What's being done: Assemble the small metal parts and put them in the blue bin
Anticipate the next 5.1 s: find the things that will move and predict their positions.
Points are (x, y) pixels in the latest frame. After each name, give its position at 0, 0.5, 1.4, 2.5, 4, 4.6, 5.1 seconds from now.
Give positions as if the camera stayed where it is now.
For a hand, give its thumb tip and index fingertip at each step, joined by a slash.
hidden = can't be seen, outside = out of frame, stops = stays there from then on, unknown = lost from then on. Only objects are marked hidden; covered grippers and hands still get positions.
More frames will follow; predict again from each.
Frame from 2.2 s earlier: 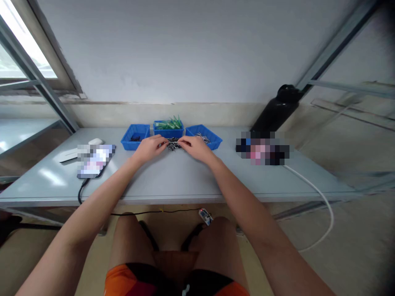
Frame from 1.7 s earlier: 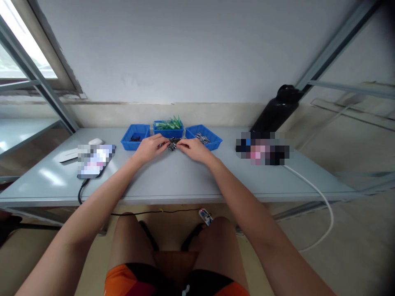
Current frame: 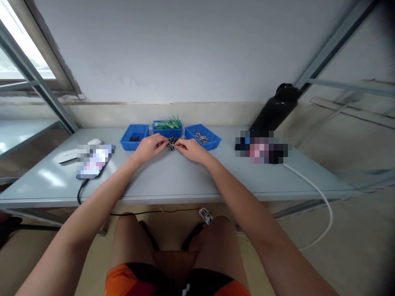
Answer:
small metal pin: (172, 144) (171, 144) (185, 135) hidden hidden hidden hidden
small metal pin: hidden hidden hidden (183, 137) (173, 143) stops
left hand: (166, 142)/(168, 144) (166, 141)/(167, 143) (160, 152)/(162, 153) (160, 150)/(159, 152) (167, 142)/(168, 142) (168, 142)/(169, 142) (168, 149)/(170, 149)
right hand: (177, 147)/(174, 149) (175, 147)/(172, 149) (185, 136)/(183, 135) (183, 139)/(181, 138) (178, 144)/(175, 148) stops

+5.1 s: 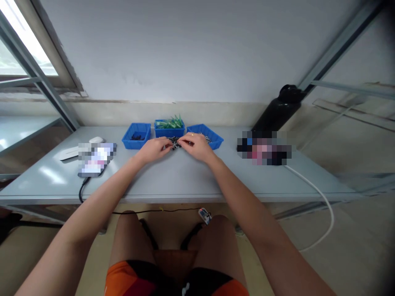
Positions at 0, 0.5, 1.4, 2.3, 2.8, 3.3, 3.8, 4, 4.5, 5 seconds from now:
small metal pin: (176, 143) (176, 144) (175, 143) (174, 147) (174, 144) (174, 141) (174, 141) (176, 140) (175, 145) (201, 130)
left hand: (170, 148)/(172, 149) (173, 143)/(174, 143) (171, 146)/(171, 147) (172, 145)/(173, 146) (168, 148)/(170, 149) (168, 141)/(169, 142) (168, 140)/(169, 142) (168, 145)/(170, 145) (168, 145)/(170, 147) (161, 149)/(157, 150)
right hand: (180, 142)/(176, 145) (178, 146)/(174, 150) (178, 144)/(177, 146) (175, 151)/(173, 153) (176, 144)/(174, 145) (179, 141)/(176, 143) (178, 144)/(176, 146) (179, 140)/(177, 142) (178, 145)/(175, 146) (200, 129)/(200, 125)

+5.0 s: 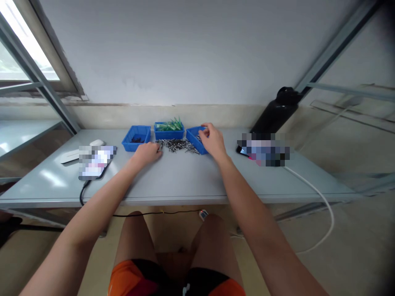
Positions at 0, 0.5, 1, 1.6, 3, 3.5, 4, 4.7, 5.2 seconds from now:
small metal pin: hidden (189, 134) (175, 146) stops
left hand: (160, 151)/(157, 152) (160, 150)/(164, 149) (171, 148)/(172, 148) (170, 148)/(171, 147) (172, 150)/(173, 149) (170, 150)/(170, 149) (171, 152)/(172, 150) stops
right hand: (199, 131)/(199, 127) (188, 136)/(186, 134) (177, 149)/(174, 150) (177, 148)/(176, 150) (175, 151)/(174, 154) (176, 148)/(175, 151) (174, 150)/(174, 153) stops

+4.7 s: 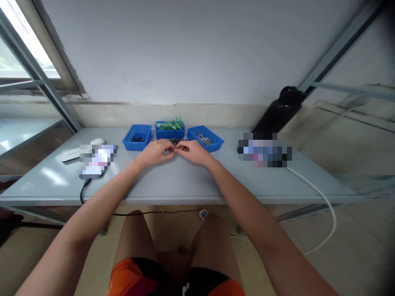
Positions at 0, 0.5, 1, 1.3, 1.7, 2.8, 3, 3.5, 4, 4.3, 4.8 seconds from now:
small metal pin: (175, 149) (175, 148) (175, 147) (173, 147) (174, 148) (187, 148) (186, 148) hidden hidden hidden hidden
left hand: (172, 153)/(173, 152) (173, 151)/(174, 150) (170, 149)/(171, 148) (170, 152)/(170, 152) (170, 153)/(170, 152) (137, 130)/(135, 129) (142, 126)/(142, 125) (167, 144)/(169, 141) (169, 148)/(171, 149) (170, 142)/(170, 143) (170, 144)/(172, 144)
right hand: (175, 150)/(175, 153) (175, 150)/(174, 152) (174, 150)/(173, 147) (174, 149)/(174, 149) (174, 150)/(173, 151) (188, 152)/(186, 151) (189, 151)/(185, 152) (179, 143)/(177, 145) (178, 143)/(176, 143) (176, 146)/(174, 147) (179, 141)/(178, 143)

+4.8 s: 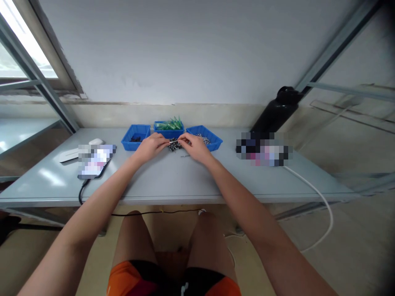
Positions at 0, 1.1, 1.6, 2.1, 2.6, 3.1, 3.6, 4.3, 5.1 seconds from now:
small metal pin: (174, 141) (172, 145) (173, 149) (172, 146) (172, 163) (173, 163) (175, 161) (175, 164) (176, 160)
left hand: (169, 144)/(171, 144) (171, 147)/(170, 148) (173, 151)/(172, 152) (170, 151)/(171, 151) (172, 165)/(174, 165) (173, 167)/(172, 165) (171, 166)/(169, 166) (175, 166)/(175, 166) (172, 165)/(172, 166)
right hand: (178, 141)/(177, 143) (174, 147)/(172, 147) (175, 150)/(174, 155) (171, 148)/(171, 147) (174, 166)/(170, 166) (175, 165)/(169, 164) (175, 162)/(173, 163) (176, 164)/(171, 165) (173, 158)/(172, 165)

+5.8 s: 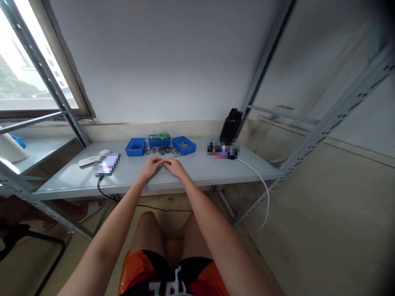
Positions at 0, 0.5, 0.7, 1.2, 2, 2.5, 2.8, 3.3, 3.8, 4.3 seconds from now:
small metal pin: (163, 162) (165, 163) (166, 161) (169, 160) (168, 161) (165, 163) (168, 160) (182, 150) hidden hidden
left hand: (164, 161)/(164, 163) (165, 165)/(164, 166) (163, 162)/(164, 163) (161, 161)/(162, 163) (159, 161)/(161, 164) (159, 162)/(161, 164) (159, 161)/(158, 155) (160, 164)/(162, 160) stops
right hand: (164, 163)/(163, 167) (165, 162)/(164, 164) (167, 161)/(165, 163) (168, 159)/(167, 162) (169, 162)/(166, 160) (169, 165)/(163, 165) (171, 163)/(165, 160) (183, 154)/(181, 152) (168, 160)/(167, 159) (174, 161)/(170, 161)

